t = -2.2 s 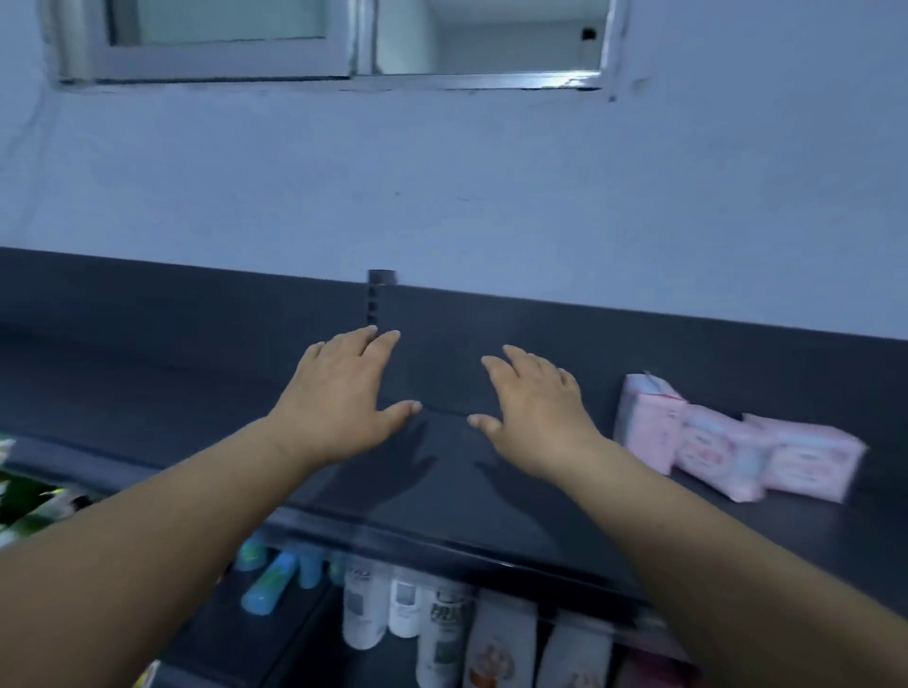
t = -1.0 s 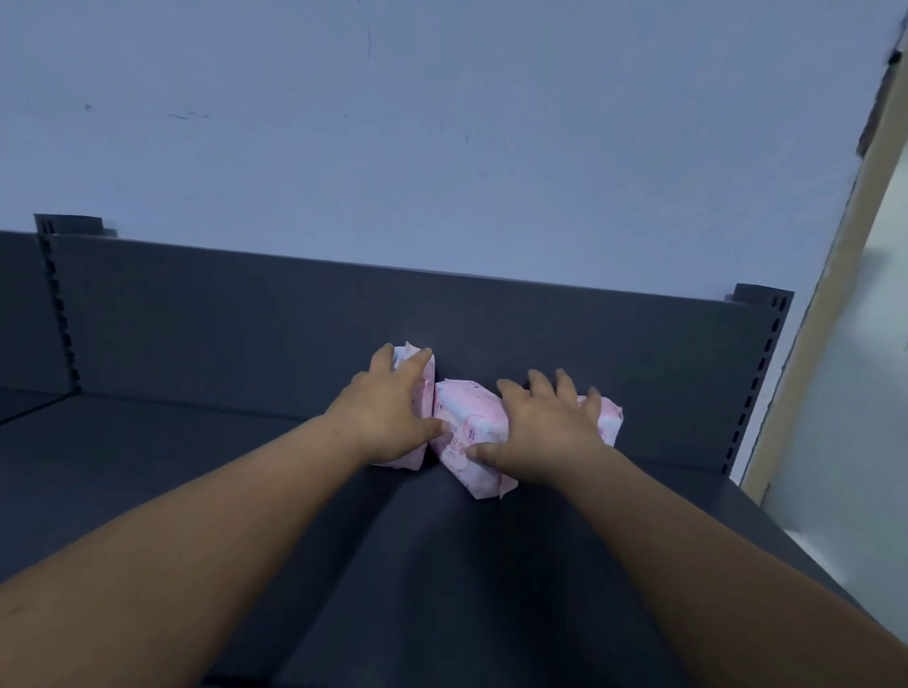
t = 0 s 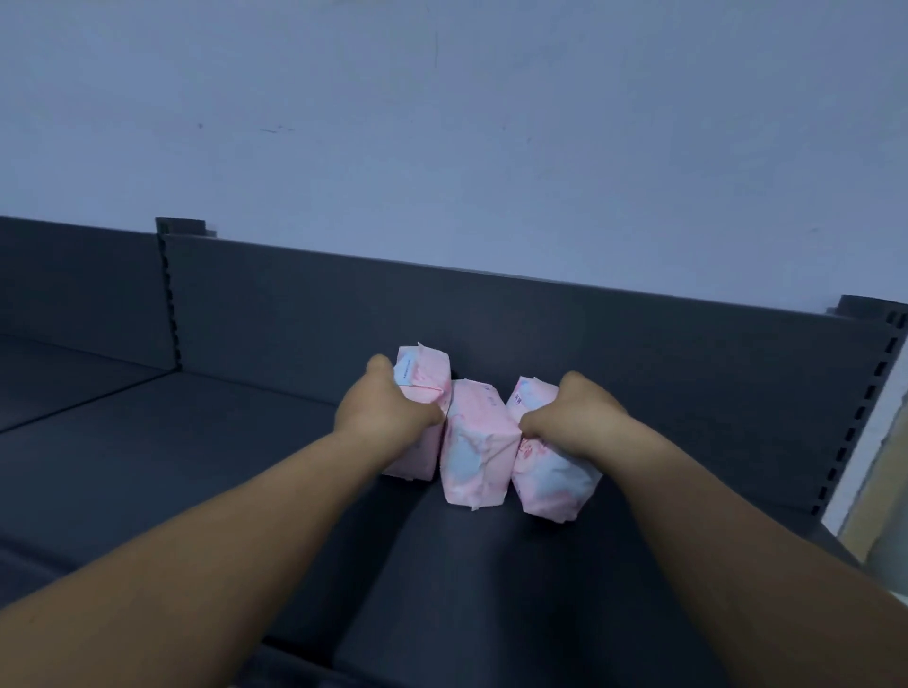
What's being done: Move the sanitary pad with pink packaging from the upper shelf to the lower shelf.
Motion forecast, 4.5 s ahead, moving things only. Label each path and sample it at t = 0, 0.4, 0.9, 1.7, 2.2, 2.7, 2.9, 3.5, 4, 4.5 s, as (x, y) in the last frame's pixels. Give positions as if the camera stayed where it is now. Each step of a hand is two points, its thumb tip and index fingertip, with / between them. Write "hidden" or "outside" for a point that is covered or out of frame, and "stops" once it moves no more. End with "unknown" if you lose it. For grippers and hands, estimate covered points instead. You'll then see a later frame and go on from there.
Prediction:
pink sanitary pad pack: (418, 410) (231, 322) outside hidden outside outside outside outside outside outside
pink sanitary pad pack: (478, 444) (307, 377) outside outside outside outside outside outside outside outside
pink sanitary pad pack: (550, 454) (406, 385) outside outside outside outside outside outside outside outside
left hand: (436, 408)/(400, 387) (254, 328)/(188, 314) outside unknown
right hand: (532, 421)/(552, 409) (367, 364)/(404, 332) outside outside outside outside outside outside outside outside

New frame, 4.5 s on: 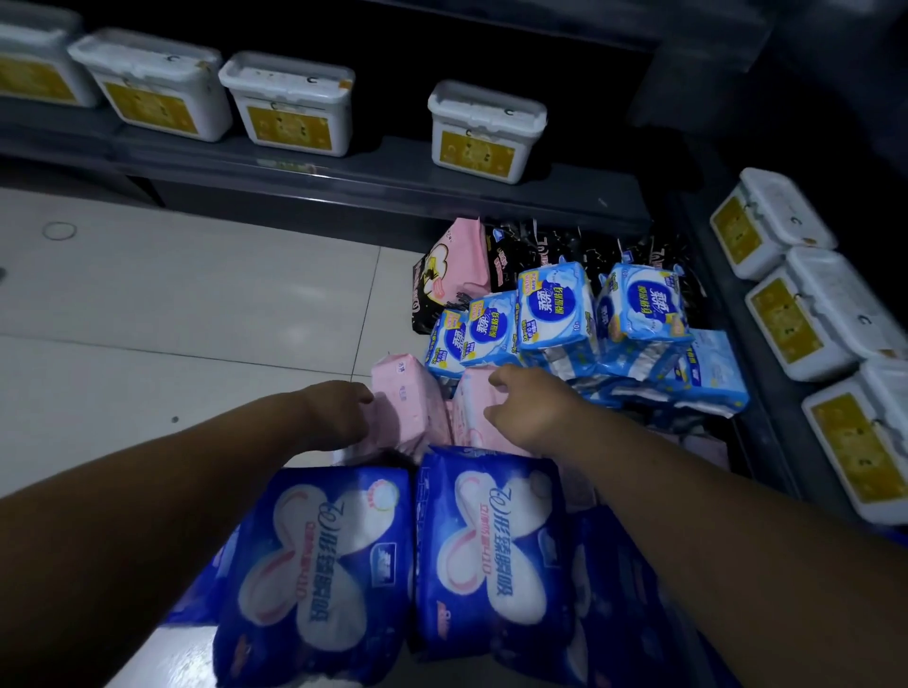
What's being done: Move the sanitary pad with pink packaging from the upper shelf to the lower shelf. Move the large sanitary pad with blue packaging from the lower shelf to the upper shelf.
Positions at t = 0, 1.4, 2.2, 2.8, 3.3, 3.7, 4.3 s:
pink sanitary pad pack: (360, 430) (298, 442) stops
large blue sanitary pad pack: (318, 570) (329, 548) (347, 532) (341, 536) (291, 391) (341, 223) hidden
large blue sanitary pad pack: (492, 550) (496, 560) (494, 542) (493, 563) (463, 423) (513, 268) hidden
left hand: (360, 419)/(369, 396) (324, 513)/(252, 501) (328, 559)/(287, 551) (297, 556)/(281, 540) (230, 391)/(226, 387) (289, 175)/(277, 172) unknown
right hand: (486, 404)/(490, 372) (385, 486)/(473, 414) (421, 533)/(489, 443) (471, 485)/(482, 468) (511, 329)/(518, 340) (590, 177)/(589, 200) unknown

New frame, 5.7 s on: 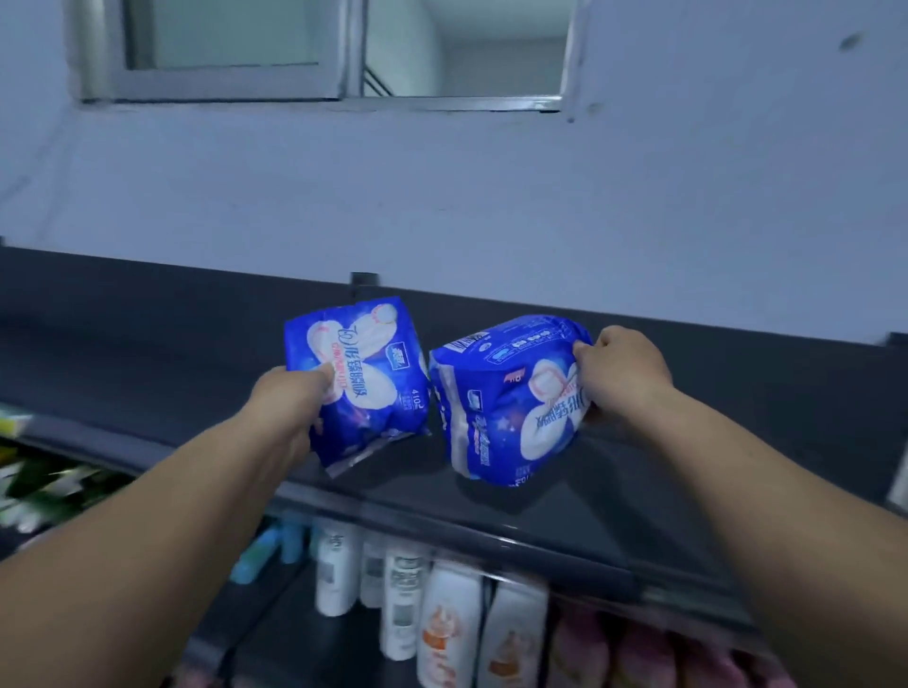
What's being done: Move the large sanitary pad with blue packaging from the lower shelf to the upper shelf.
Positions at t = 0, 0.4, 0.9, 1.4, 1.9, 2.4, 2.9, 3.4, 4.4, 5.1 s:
large blue sanitary pad pack: (357, 380) (506, 392) (614, 386) (667, 402) (645, 415) (596, 355) (625, 366) (641, 411) (650, 415) (695, 423)
large blue sanitary pad pack: (512, 400) (655, 427) (740, 422) (782, 434) (758, 434) (769, 425) (769, 425) (760, 427) (776, 430) (796, 439)
left hand: (335, 368)/(336, 367) (482, 389)/(490, 392) (591, 402)/(605, 395) (620, 367)/(615, 369) (638, 415)/(628, 373) (557, 347)/(550, 351) (568, 376)/(514, 344) (625, 424)/(596, 366) (636, 417)/(605, 367) (669, 424)/(635, 370)
right hand: (583, 340)/(590, 362) (722, 399)/(726, 415) (803, 393)/(804, 408) (827, 392)/(842, 410) (721, 400)/(731, 363) (650, 382)/(687, 322) (627, 369)/(634, 328) (757, 411)/(766, 362) (786, 424)/(792, 409) (772, 447)/(787, 393)

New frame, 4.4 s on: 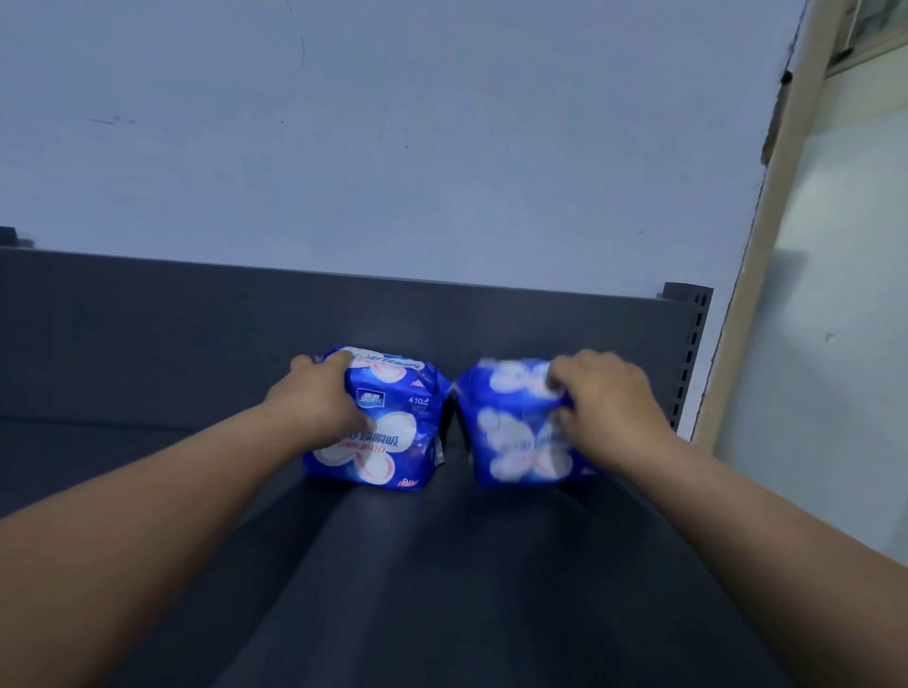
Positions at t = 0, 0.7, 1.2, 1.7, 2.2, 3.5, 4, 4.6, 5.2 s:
large blue sanitary pad pack: (377, 420) (435, 422) (430, 399) stops
large blue sanitary pad pack: (525, 423) (552, 427) (564, 410) stops
left hand: (377, 418)/(347, 350) (422, 422)/(388, 351) (257, 468)/(183, 365) unknown
right hand: (549, 406)/(556, 386) (538, 437)/(562, 363) (327, 438)/(352, 382) unknown

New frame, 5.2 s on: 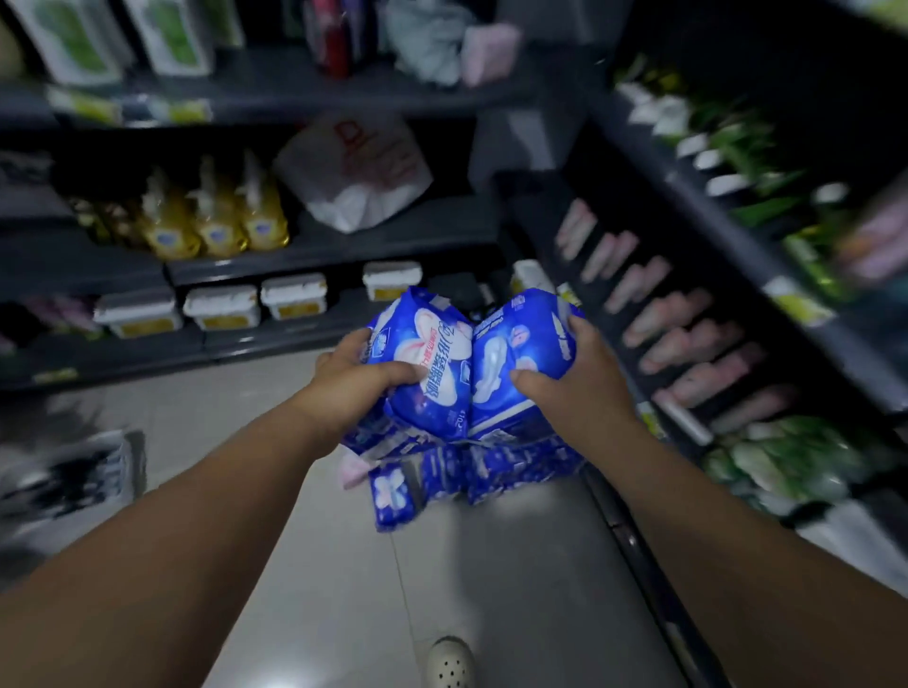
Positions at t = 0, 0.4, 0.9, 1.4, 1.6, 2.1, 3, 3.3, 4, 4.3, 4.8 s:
large blue sanitary pad pack: (416, 372) (842, 286) hidden hidden hidden hidden hidden hidden hidden hidden hidden
large blue sanitary pad pack: (518, 363) outside hidden hidden hidden hidden hidden hidden hidden hidden hidden
left hand: (428, 366)/(382, 328) outside/(773, 214) unknown
right hand: (512, 371)/(560, 318) outside unknown

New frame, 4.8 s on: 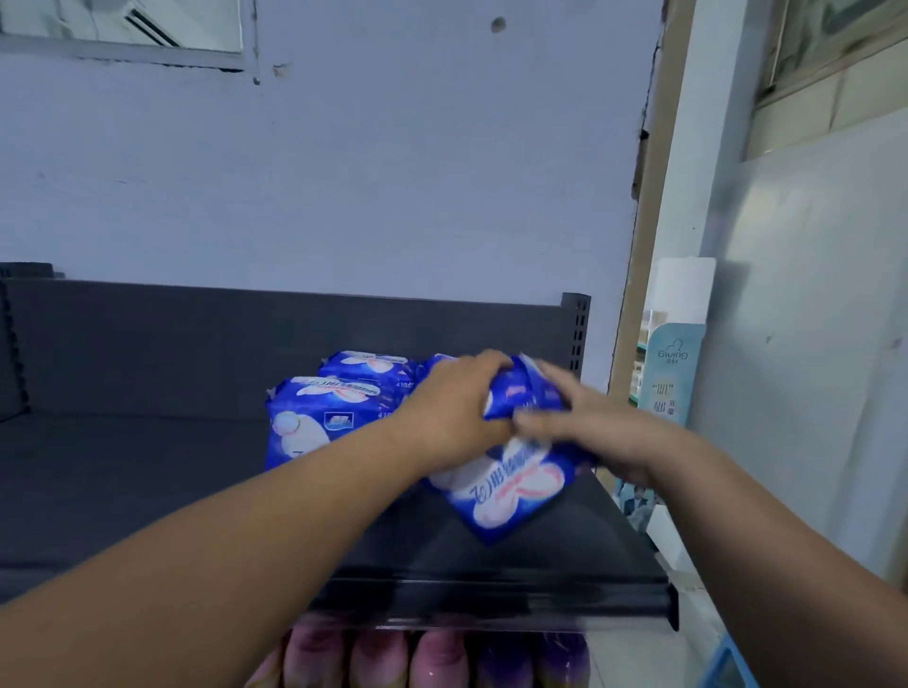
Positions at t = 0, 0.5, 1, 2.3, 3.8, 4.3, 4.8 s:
large blue sanitary pad pack: (324, 421) (337, 446) (370, 443) hidden hidden hidden hidden
large blue sanitary pad pack: (499, 451) (506, 457) (467, 440) hidden hidden hidden hidden
left hand: (517, 426)/(511, 357) (379, 434)/(291, 341) (372, 443)/(371, 368) unknown
right hand: (503, 423)/(512, 370) (504, 479)/(526, 437) (469, 476)/(504, 429) unknown

